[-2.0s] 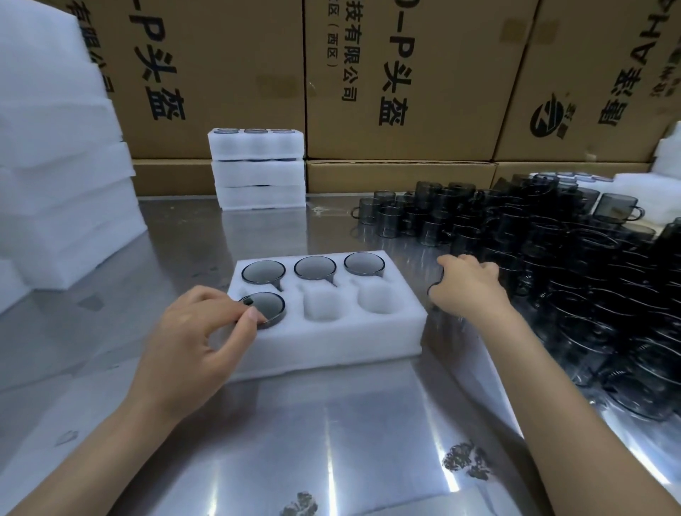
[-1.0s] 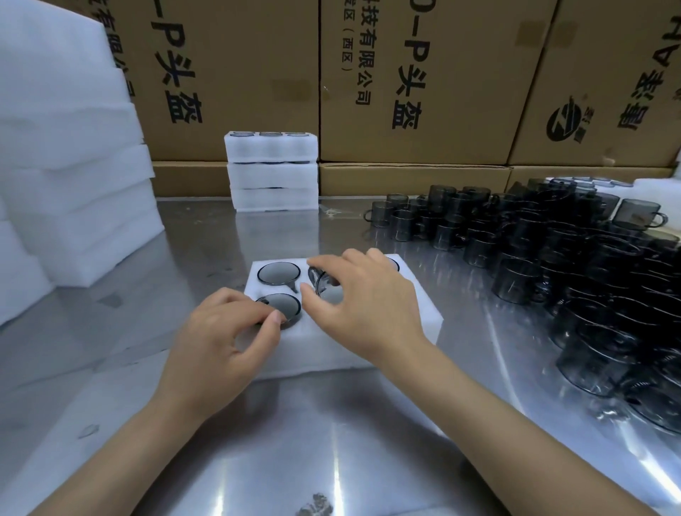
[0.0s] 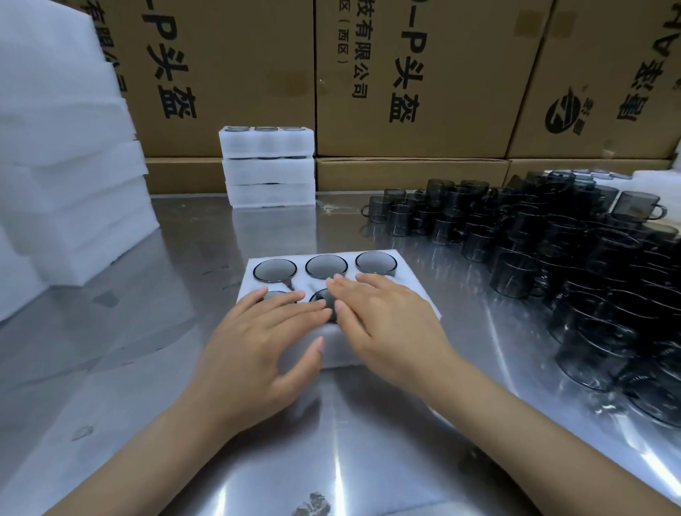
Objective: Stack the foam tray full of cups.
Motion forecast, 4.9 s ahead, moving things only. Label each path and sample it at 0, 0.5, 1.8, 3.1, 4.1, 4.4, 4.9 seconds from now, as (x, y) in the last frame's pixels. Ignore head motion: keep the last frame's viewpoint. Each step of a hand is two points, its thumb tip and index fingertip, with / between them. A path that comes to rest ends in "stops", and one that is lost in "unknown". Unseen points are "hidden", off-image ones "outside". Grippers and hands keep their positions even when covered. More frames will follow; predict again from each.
white foam tray: (336, 314) (336, 314) (336, 314) (336, 314) (298, 238) (275, 205) (252, 93)
black glass cup: (330, 304) (334, 302) (334, 302) (334, 302) (307, 242) (293, 218) (263, 87)
black glass cup: (515, 275) (485, 255) (389, 281) (387, 297) (343, 222) (317, 197) (283, 83)
left hand: (318, 339)/(329, 316) (302, 333)/(315, 309) (299, 329)/(314, 316) (381, 362)/(379, 317) (259, 256)/(265, 247) (254, 224)/(247, 204) (265, 233)/(250, 216)
right hand: (338, 298)/(323, 273) (471, 259)/(483, 236) (385, 279)/(389, 283) (403, 295)/(381, 275) (362, 240)/(355, 242) (331, 219)/(332, 227) (290, 86)/(299, 104)

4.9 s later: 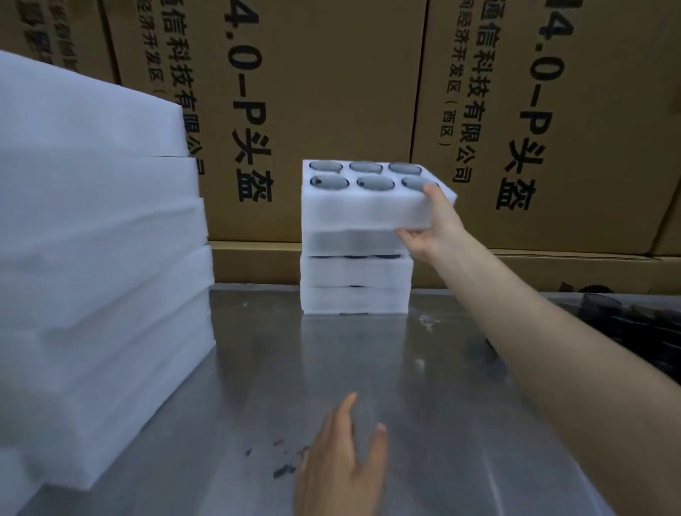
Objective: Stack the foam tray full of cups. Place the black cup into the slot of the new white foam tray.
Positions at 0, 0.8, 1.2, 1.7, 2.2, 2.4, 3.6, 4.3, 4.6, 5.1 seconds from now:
white foam tray: (372, 197) (363, 206) stops
left hand: (377, 408)/(349, 368) (383, 411)/(359, 371) (384, 409)/(361, 373) (382, 416)/(364, 383) (375, 443)/(359, 413) outside/(393, 480) outside outside outside outside
right hand: (410, 181)/(412, 200) (372, 205)/(410, 207) (374, 210)/(412, 220) (406, 305)/(411, 299) (456, 412)/(443, 406) (473, 460)/(463, 465) outside outside/(609, 511) outside (640, 436)/(640, 393)

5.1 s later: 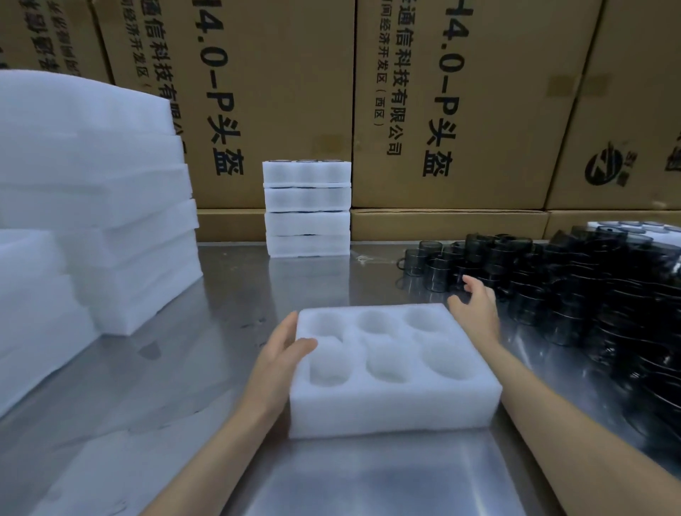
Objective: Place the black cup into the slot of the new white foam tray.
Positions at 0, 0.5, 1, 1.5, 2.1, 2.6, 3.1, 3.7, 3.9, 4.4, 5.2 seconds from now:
white foam tray: (392, 370) (399, 377) (398, 385) (389, 378) (396, 381) stops
black glass cup: hidden (447, 283) (460, 300) (382, 263) (333, 321) (331, 321) (332, 325) stops
black glass cup: hidden hidden hidden hidden hidden hidden hidden hidden hidden (560, 291) (382, 307)
left hand: (312, 343)/(322, 318) (317, 352)/(326, 319) (315, 355)/(325, 319) (314, 354)/(322, 321) (308, 355)/(316, 320) (316, 347)/(315, 293) (314, 350)/(327, 316) (314, 365)/(332, 332) (313, 366)/(335, 335) stops
right hand: (456, 294)/(464, 274) (434, 289)/(442, 269) (458, 291)/(462, 301) (364, 261)/(377, 222) (306, 317)/(313, 282) (336, 286)/(325, 273) (317, 334)/(308, 315) (463, 263)/(465, 252) (520, 276)/(531, 255) (542, 289)/(557, 264) (378, 317)/(381, 320)

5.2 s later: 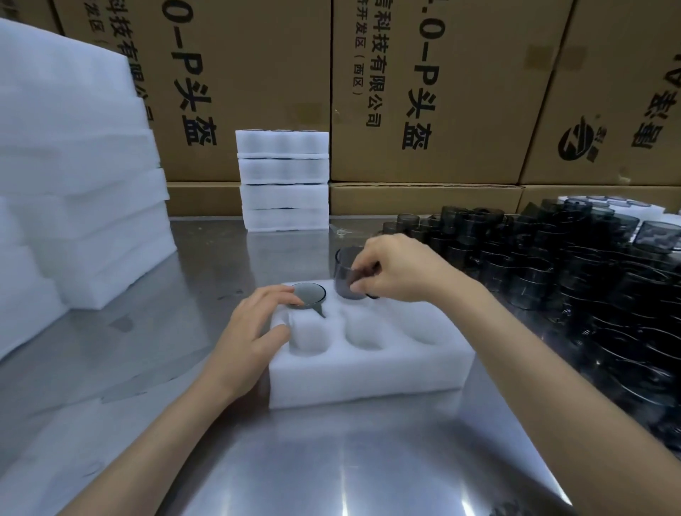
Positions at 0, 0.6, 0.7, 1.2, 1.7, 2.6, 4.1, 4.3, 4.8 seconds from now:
black glass cup: (355, 273) (357, 286) (357, 286) (357, 290) stops
black glass cup: hidden hidden hidden hidden hidden (549, 269) (401, 281) stops
left hand: (285, 329)/(307, 305) (285, 329)/(309, 305) (289, 324)/(315, 288) (343, 328)/(361, 283) (341, 325)/(357, 305) (342, 327)/(358, 315) stops
right hand: (352, 284)/(355, 286) (351, 246)/(347, 254) (359, 243)/(344, 240) (382, 297)/(357, 276) (391, 273)/(382, 257) (528, 276)/(540, 250) (397, 270)/(384, 255) (399, 271)/(384, 257) (407, 255)/(391, 243)

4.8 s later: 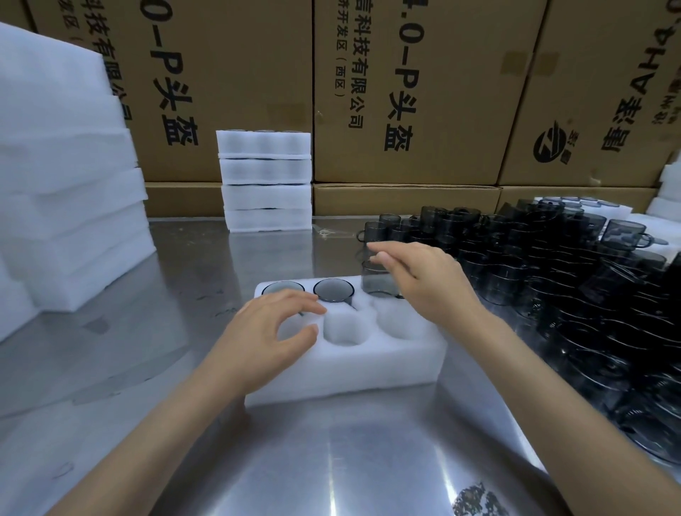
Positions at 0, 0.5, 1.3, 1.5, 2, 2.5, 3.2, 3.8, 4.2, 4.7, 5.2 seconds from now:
black glass cup: hidden hidden hidden hidden hidden (579, 267) (287, 304) (276, 322) (273, 326) (275, 337) (283, 334)
left hand: (318, 326)/(331, 311) (364, 309)/(372, 265) (372, 301)/(372, 278) (362, 295)/(365, 297) (356, 297)/(364, 294) (357, 296)/(370, 295) (271, 335)/(270, 281) (253, 341)/(263, 284) (254, 344)/(275, 323) (259, 347)/(269, 344) (257, 346)/(277, 324)
right hand: (382, 253)/(367, 241) (416, 258)/(391, 243) (420, 271)/(389, 272) (451, 270)/(454, 251) (544, 272)/(593, 261) (560, 257)/(563, 252) (304, 315)/(304, 309) (283, 337)/(275, 320) (283, 346)/(285, 293) (274, 364)/(288, 329) (360, 283)/(366, 252)

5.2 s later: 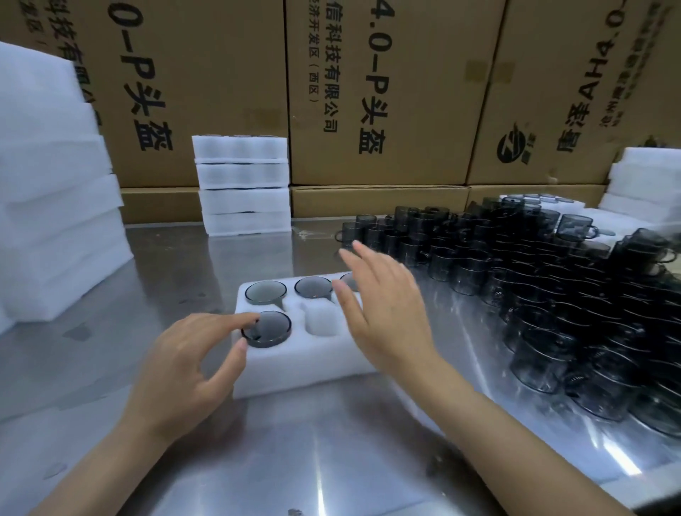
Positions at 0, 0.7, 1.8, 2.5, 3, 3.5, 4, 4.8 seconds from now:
black glass cup: hidden (468, 320) (403, 265) (327, 312) (322, 311) (325, 321) stops
black glass cup: hidden hidden hidden hidden hidden hidden (483, 310) (373, 298)
left hand: (244, 339)/(261, 319) (243, 329)/(263, 319) (265, 343)/(270, 345) (268, 341)/(275, 344) (319, 368)/(325, 318) (309, 367)/(319, 326) (294, 351)/(310, 332) (291, 345)/(310, 335)
right hand: (338, 277)/(343, 249) (421, 307)/(427, 291) (381, 271)/(411, 226) (305, 326)/(311, 279) (319, 329)/(315, 286) (390, 268)/(381, 260) (438, 307)/(462, 286) (363, 295)/(364, 268)

